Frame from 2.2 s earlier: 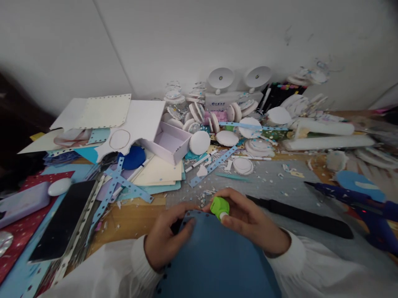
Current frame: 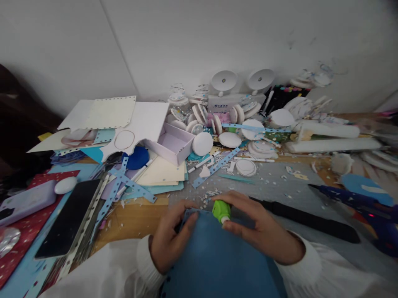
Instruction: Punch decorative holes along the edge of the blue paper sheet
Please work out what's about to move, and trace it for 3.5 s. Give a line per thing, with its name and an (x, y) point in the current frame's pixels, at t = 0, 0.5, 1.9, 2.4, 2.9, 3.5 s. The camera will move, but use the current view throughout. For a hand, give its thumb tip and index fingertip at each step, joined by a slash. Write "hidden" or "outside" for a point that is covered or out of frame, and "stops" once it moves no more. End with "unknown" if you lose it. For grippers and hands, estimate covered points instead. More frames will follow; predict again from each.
green craft punch: (221, 211) (216, 218) (219, 223) (219, 228) (219, 229) (216, 222)
blue paper sheet: (221, 259) (221, 262) (223, 273) (225, 284) (225, 284) (221, 279)
left hand: (196, 214)/(199, 213) (195, 217)/(201, 217) (221, 254)/(212, 219) (223, 247)/(210, 224) (221, 246)/(211, 227) (210, 222)/(199, 231)
right hand: (221, 225)/(211, 201) (214, 234)/(209, 210) (217, 232)/(216, 227) (218, 237)/(214, 229) (221, 236)/(217, 231) (212, 235)/(210, 219)

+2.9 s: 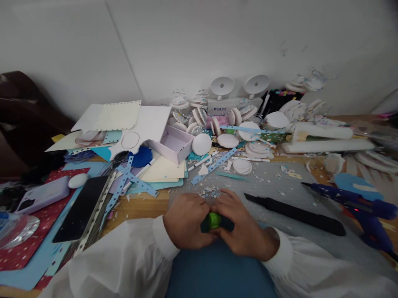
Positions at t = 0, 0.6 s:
left hand: (216, 235)/(207, 219) (206, 213)/(196, 221)
right hand: (216, 226)/(212, 221) (207, 225)/(206, 211)

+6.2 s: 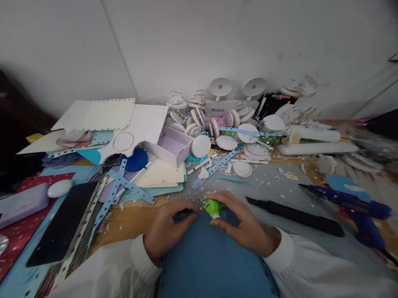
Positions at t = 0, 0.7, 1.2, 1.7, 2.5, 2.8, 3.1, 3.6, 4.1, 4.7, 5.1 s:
green craft punch: (213, 208) (211, 211) (212, 214) (211, 218) (215, 222) (215, 224) (212, 226) (214, 226) (216, 226) (216, 226) (215, 223)
blue paper sheet: (215, 261) (215, 259) (218, 264) (217, 270) (217, 273) (218, 276) (220, 281) (225, 279) (227, 283) (221, 266) (217, 258)
left hand: (195, 213)/(199, 212) (195, 212)/(200, 208) (197, 217)/(204, 214) (197, 215)/(203, 213) (199, 218)/(205, 217) (201, 222)/(206, 217) (218, 253)/(209, 219) (221, 244)/(205, 223) (219, 240)/(206, 226) (223, 239)/(210, 226) (221, 239)/(211, 223)
right hand: (212, 220)/(206, 198) (211, 225)/(203, 198) (212, 229)/(204, 202) (211, 233)/(202, 207) (210, 241)/(209, 220) (210, 239)/(210, 223) (211, 238)/(209, 223) (216, 234)/(212, 224) (222, 235)/(219, 230) (220, 233)/(217, 227) (220, 232)/(211, 219)

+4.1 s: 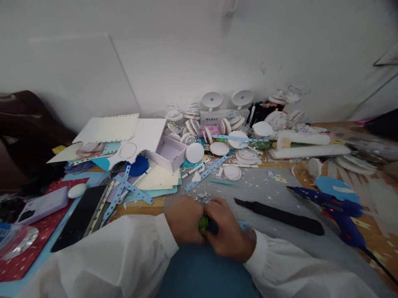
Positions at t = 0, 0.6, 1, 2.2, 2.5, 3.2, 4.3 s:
green craft punch: (203, 223) (204, 223) (203, 221) (203, 220) (199, 216) (202, 224) (190, 237)
blue paper sheet: (208, 270) (205, 257) (203, 251) (202, 257) (200, 247) (203, 251) (205, 261)
left hand: (206, 235)/(196, 223) (210, 234)/(200, 224) (208, 235)/(201, 221) (190, 217)/(197, 213) (186, 220)/(193, 216) (187, 228)/(195, 223) (192, 245)/(193, 227)
right hand: (209, 231)/(205, 226) (208, 230)/(203, 224) (208, 229)/(199, 217) (198, 226)/(196, 215) (207, 217)/(202, 202) (213, 212)/(207, 206) (225, 184)/(222, 184)

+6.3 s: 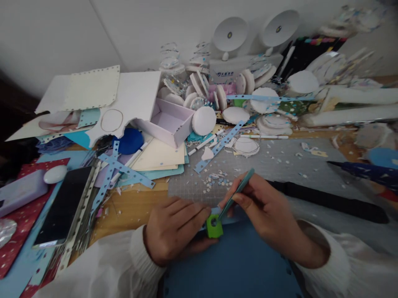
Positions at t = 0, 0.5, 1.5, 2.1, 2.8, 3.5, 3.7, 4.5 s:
green craft punch: (215, 226) (215, 228) (213, 219) (213, 218) (211, 212) (213, 208) (213, 203) (222, 206)
blue paper sheet: (231, 265) (232, 262) (230, 256) (230, 259) (229, 253) (229, 268) (229, 266) (234, 270)
teal tweezers: (236, 193) (244, 174) (242, 174) (240, 173) (263, 156) (248, 164) stops
left hand: (217, 237)/(215, 214) (216, 238)/(215, 215) (214, 228)/(214, 207) (214, 228)/(214, 205) (214, 226)/(213, 205) (217, 219)/(216, 198) (202, 195)/(210, 187) (198, 173)/(199, 182)
right hand: (230, 193)/(232, 197) (244, 172)/(244, 170) (243, 177)/(242, 173) (238, 177)/(235, 175) (268, 154)/(262, 151) (219, 218)/(202, 198) (217, 210)/(205, 197) (228, 214)/(215, 200)

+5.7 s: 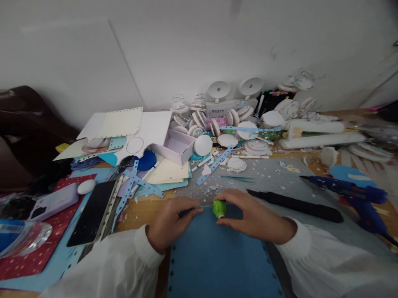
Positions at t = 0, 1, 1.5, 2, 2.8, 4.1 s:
green craft punch: (219, 209) (214, 200) (216, 201) (219, 196) (216, 202) (219, 209)
blue paper sheet: (222, 257) (220, 248) (222, 243) (220, 249) (218, 246) (223, 252)
left hand: (203, 208)/(205, 212) (214, 208)/(215, 191) (211, 208)/(218, 191) (205, 208)/(204, 208) (204, 202)/(204, 206) (221, 229)/(212, 205)
right hand: (219, 222)/(213, 204) (219, 203)/(204, 191) (220, 202)/(209, 197) (219, 206)/(214, 191) (216, 213)/(210, 198) (218, 215)/(215, 209)

